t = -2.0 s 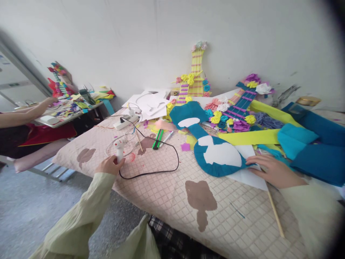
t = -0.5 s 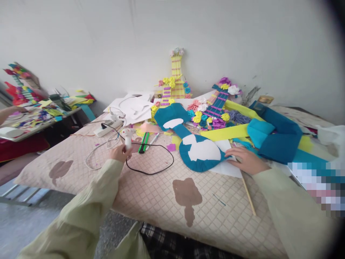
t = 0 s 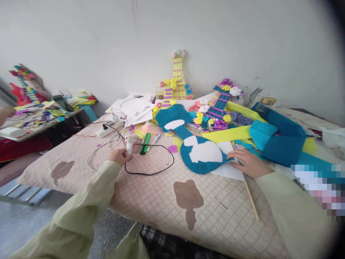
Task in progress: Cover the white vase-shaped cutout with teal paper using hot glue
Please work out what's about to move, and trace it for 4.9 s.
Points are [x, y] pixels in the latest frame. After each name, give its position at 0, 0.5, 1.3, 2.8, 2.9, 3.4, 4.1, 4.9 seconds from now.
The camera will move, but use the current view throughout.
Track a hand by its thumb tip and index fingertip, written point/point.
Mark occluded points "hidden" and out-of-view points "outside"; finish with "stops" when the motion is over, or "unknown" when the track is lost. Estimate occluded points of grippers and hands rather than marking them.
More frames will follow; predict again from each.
white hot glue gun: [129, 143] [124, 149] [119, 152] stops
vase-shaped cutout with teal paper: [193, 142] [193, 142] [193, 142] [187, 153] stops
left hand: [132, 156]/[127, 158] [127, 163]/[121, 165] [121, 163]/[114, 168] [206, 179]/[204, 180] [201, 175]/[202, 175] [211, 220]/[213, 195] [204, 221]/[207, 198] [202, 208]/[206, 192]
right hand: [230, 163]/[227, 160] [230, 163]/[227, 160] [230, 161]/[225, 158] [209, 186]/[213, 181] [208, 186]/[212, 180] [206, 181]/[209, 177] [207, 182]/[205, 175] [207, 180]/[203, 177]

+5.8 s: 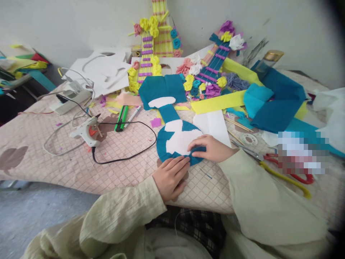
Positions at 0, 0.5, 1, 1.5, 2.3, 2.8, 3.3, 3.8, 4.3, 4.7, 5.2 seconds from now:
left hand: [185, 183]/[191, 165] [185, 182]/[192, 165] [198, 191]/[201, 165] [196, 188]/[201, 165] [196, 188]/[201, 166] [197, 182]/[202, 167] [195, 164]/[201, 160] [194, 163]/[201, 156] stops
right hand: [192, 155]/[188, 152] [190, 155]/[186, 150] [191, 155]/[189, 147] [190, 146]/[194, 140] [204, 146]/[202, 146] [204, 153]/[200, 148] [205, 149]/[201, 146] [200, 149]/[199, 147] [200, 149]/[197, 140] [182, 140]/[185, 136] [205, 148]/[200, 139]

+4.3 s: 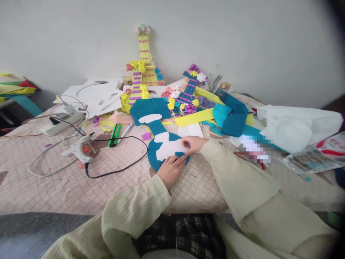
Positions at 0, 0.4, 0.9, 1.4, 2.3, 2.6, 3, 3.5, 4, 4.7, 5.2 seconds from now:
right hand: [186, 155]/[183, 148] [170, 149]/[173, 146] [189, 154]/[185, 147] [176, 146]/[181, 144] [195, 146]/[192, 148] [192, 156]/[189, 152] [191, 156]/[187, 150] [189, 155]/[185, 151] [188, 152]/[189, 152] stops

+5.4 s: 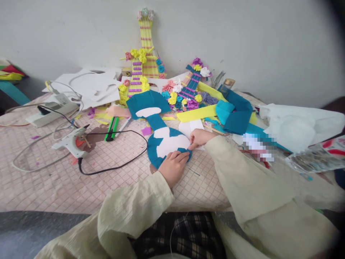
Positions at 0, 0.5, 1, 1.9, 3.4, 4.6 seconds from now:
roll of clear tape: [224, 140] [224, 140] [224, 140] [211, 180] [200, 200] [203, 214]
left hand: [184, 164]/[190, 158] [183, 164]/[189, 158] [185, 166]/[194, 160] [214, 190]/[223, 186] [211, 205]/[210, 189] [212, 211]/[214, 192]
right hand: [188, 151]/[192, 145] [189, 149]/[192, 144] [237, 155]/[233, 155] [234, 182]/[223, 178] [214, 182]/[213, 187] [205, 172]/[204, 170]

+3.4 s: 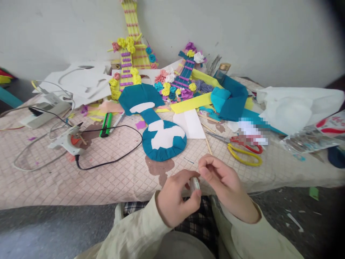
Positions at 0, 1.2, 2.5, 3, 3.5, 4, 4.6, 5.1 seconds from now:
roll of clear tape: [195, 186] [200, 196] [181, 160] [184, 166] [183, 166] [180, 160] [181, 163] [182, 164]
scissors with red and yellow handles: [236, 146] [236, 146] [247, 163] [232, 163] [234, 163] [242, 151] [242, 147] [242, 147]
left hand: [200, 189]/[201, 175] [202, 194]/[205, 178] [187, 167]/[191, 148] [192, 177]/[197, 152] [191, 177]/[195, 149] [191, 173]/[185, 130] [191, 176]/[187, 133] [187, 170]/[188, 138]
right hand: [202, 168]/[202, 172] [195, 160]/[195, 158] [239, 175]/[235, 158] [224, 173]/[226, 164] [231, 172]/[227, 158] [241, 148]/[242, 146] [192, 160]/[191, 163] [190, 161]/[191, 165]

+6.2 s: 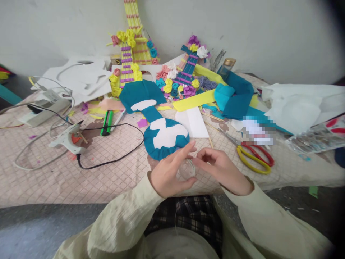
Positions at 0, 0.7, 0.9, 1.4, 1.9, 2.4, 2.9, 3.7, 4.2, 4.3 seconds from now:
vase-shaped cutout with teal paper: [158, 124] [158, 124] [158, 124] [158, 124] [158, 124] [158, 124] [175, 124] [174, 127] stops
roll of clear tape: [187, 170] [234, 124] stops
left hand: [196, 179]/[193, 140] [189, 157]/[192, 144] [191, 164]/[200, 156] [192, 170]/[202, 164] [191, 171]/[200, 165] [148, 154]/[145, 146] [151, 145]/[145, 137] [184, 162]/[182, 157] [182, 158]/[179, 158] [182, 158]/[180, 157]
right hand: [195, 159]/[197, 164] [229, 126]/[231, 128] [209, 132]/[204, 134] [199, 148]/[196, 154] [193, 151]/[193, 156] [190, 125]/[192, 116] [205, 129]/[208, 118] [208, 147]/[207, 145] [191, 158]/[190, 158] [189, 157]/[189, 158]

